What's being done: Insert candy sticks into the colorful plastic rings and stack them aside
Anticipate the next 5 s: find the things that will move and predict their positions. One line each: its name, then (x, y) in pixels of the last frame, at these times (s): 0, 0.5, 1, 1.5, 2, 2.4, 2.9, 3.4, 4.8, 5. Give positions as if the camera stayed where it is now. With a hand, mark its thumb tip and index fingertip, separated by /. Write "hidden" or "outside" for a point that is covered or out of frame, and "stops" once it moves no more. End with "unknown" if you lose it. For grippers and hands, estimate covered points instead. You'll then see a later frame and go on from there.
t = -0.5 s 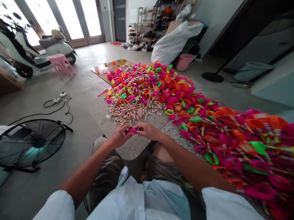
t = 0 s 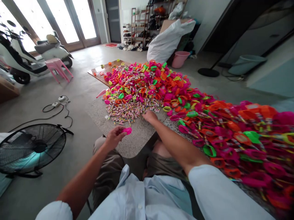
pink plastic ring: (128, 131) (124, 131) (132, 133) (132, 131) (134, 132) (135, 135) (138, 135) (140, 138) hidden hidden
wrapped candy stick: hidden (141, 122) (145, 129) (146, 126) (141, 132) (142, 134) (143, 134) (144, 138) hidden hidden
left hand: (127, 132)/(126, 129) (128, 133)/(125, 131) (139, 136)/(137, 131) (138, 134)/(137, 130) (139, 135)/(138, 129) (141, 136)/(141, 132) (142, 137)/(139, 135) (143, 140)/(136, 141) (132, 138)/(133, 136) (133, 137)/(134, 135)
right hand: (144, 116)/(145, 116) (141, 120)/(142, 122) (145, 128)/(147, 128) (144, 128)/(144, 126) (140, 131)/(141, 132) (141, 132)/(142, 134) (142, 133)/(144, 135) (143, 137)/(144, 138) outside (276, 101)/(270, 98)

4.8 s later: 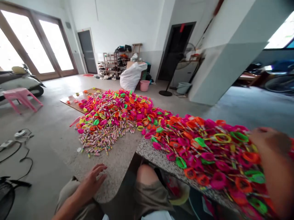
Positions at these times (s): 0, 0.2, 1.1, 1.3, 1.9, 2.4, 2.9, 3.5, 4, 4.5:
yellow plastic ring: (140, 128) (140, 128) (140, 128) (135, 132) (115, 149) (94, 157) (91, 160) (90, 172) (83, 172) (83, 172)
wrapped candy stick: hidden hidden hidden hidden hidden (124, 140) (125, 150) (112, 157) (107, 160) (107, 162)
left hand: (107, 172)/(109, 168) (108, 169)/(110, 166) (104, 178)/(107, 176) (104, 177)/(106, 175) (111, 161)/(110, 153) (101, 156)/(98, 158) (101, 161)/(100, 157) (99, 165)/(96, 167) (97, 165)/(96, 158) (99, 169)/(97, 159)
right hand: (249, 112)/(240, 118) (199, 115)/(196, 113) unknown

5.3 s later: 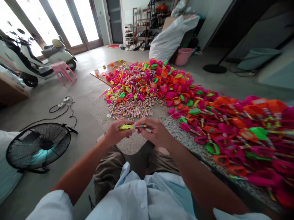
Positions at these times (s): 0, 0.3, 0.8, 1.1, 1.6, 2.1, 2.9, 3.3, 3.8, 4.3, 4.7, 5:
yellow plastic ring: (126, 127) (127, 127) (131, 127) (135, 130) (141, 132) outside hidden hidden hidden hidden hidden hidden
wrapped candy stick: (140, 126) (140, 126) (142, 127) (145, 130) (152, 133) hidden hidden hidden hidden hidden hidden hidden
pink plastic ring: hidden hidden hidden hidden hidden hidden hidden hidden (138, 123) (124, 121) (123, 122) (129, 122)
wrapped candy stick: hidden hidden hidden hidden hidden hidden hidden hidden hidden hidden (153, 112) (140, 120)
left hand: (136, 131)/(135, 126) (138, 131)/(137, 126) (141, 130)/(140, 128) (144, 131)/(142, 131) (151, 136)/(147, 133) (138, 134)/(135, 132) (123, 137)/(124, 137) (125, 136)/(126, 136) (135, 126)/(139, 121) (124, 123)/(125, 122) (125, 126)/(122, 124) (131, 126)/(129, 124)
right hand: (140, 129)/(135, 128) (138, 129)/(136, 126) (141, 128)/(139, 127) (145, 130)/(143, 128) (151, 135)/(149, 133) outside (166, 102)/(167, 101) (161, 106)/(159, 106) (137, 122)/(137, 121) (153, 114)/(149, 113) (151, 115)/(151, 113) (139, 123)/(141, 121)

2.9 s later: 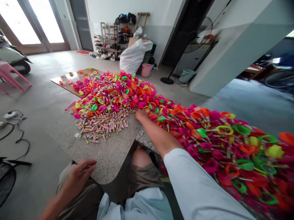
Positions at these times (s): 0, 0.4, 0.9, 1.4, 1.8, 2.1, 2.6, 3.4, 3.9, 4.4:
pink plastic ring: hidden hidden (113, 144) (95, 147) (92, 151) (99, 150) (100, 155) (100, 159) (102, 161) (107, 162)
wrapped candy stick: hidden hidden hidden hidden (127, 126) (113, 142) (107, 149) (111, 152) (114, 155) (118, 158)
left hand: (96, 166)/(97, 164) (98, 164)/(99, 163) (109, 149)/(114, 142) (94, 149)/(96, 147) (94, 156)/(92, 153) (102, 156)/(100, 152) (103, 158)/(103, 152) (109, 160)/(106, 157) (110, 161)/(109, 153) (115, 162)/(115, 159)
right hand: (138, 113)/(139, 112) (134, 118)/(133, 117) (111, 144)/(111, 140) (128, 126)/(124, 126) (126, 129)/(126, 127) (113, 146)/(115, 143) (105, 152)/(108, 147) (109, 155)/(107, 151) (112, 157)/(108, 155) (115, 160)/(114, 158)

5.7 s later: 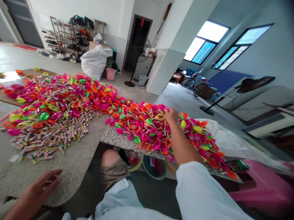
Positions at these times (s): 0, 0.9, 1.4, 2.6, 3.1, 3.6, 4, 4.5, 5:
pink plastic ring: hidden hidden hidden (80, 125) (72, 154) (74, 154) (63, 156) (63, 157) (67, 158)
wrapped candy stick: hidden hidden (89, 121) (101, 135) (81, 148) (81, 143) (76, 150) (75, 155) (75, 157)
left hand: (60, 179)/(62, 172) (40, 192)/(45, 188) (50, 169)/(56, 166) (80, 121)/(80, 125) (75, 152)/(74, 152) (69, 169)/(72, 160) (59, 162)/(60, 162) (60, 162)/(67, 157) (73, 162)/(70, 170)
right hand: (168, 109)/(167, 107) (83, 124)/(81, 119) (86, 124)/(86, 123) (97, 140)/(97, 136) (74, 155)/(80, 152) (75, 148)/(80, 147) (72, 156)/(76, 149) (74, 158)/(76, 153) (74, 161)/(74, 158)

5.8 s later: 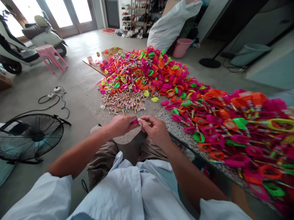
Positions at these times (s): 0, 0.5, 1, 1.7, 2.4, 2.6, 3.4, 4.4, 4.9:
pink plastic ring: (135, 122) (135, 122) (137, 124) (166, 110) hidden hidden hidden hidden hidden
wrapped candy stick: (143, 122) (143, 123) (143, 125) (175, 113) hidden hidden hidden hidden hidden
yellow plastic ring: (155, 99) (155, 99) (155, 99) (155, 99) (155, 99) (155, 99) (126, 111) (127, 111) (130, 112)
wrapped candy stick: hidden hidden hidden hidden hidden hidden (141, 104) (134, 109) (137, 113)
left hand: (139, 125)/(133, 126) (140, 125)/(140, 122) (142, 127)/(140, 127) (144, 126)/(143, 114) (131, 122)/(131, 120) (136, 116)/(136, 114) (129, 110)/(127, 112) (128, 115)/(128, 113) (130, 117)/(130, 117)
right hand: (140, 120)/(139, 120) (141, 122)/(139, 122) (142, 124)/(142, 126) (179, 112)/(177, 115) (197, 93)/(194, 92) (160, 99)/(157, 96) (141, 106)/(138, 103) (132, 108)/(133, 109) (131, 114)/(132, 113)

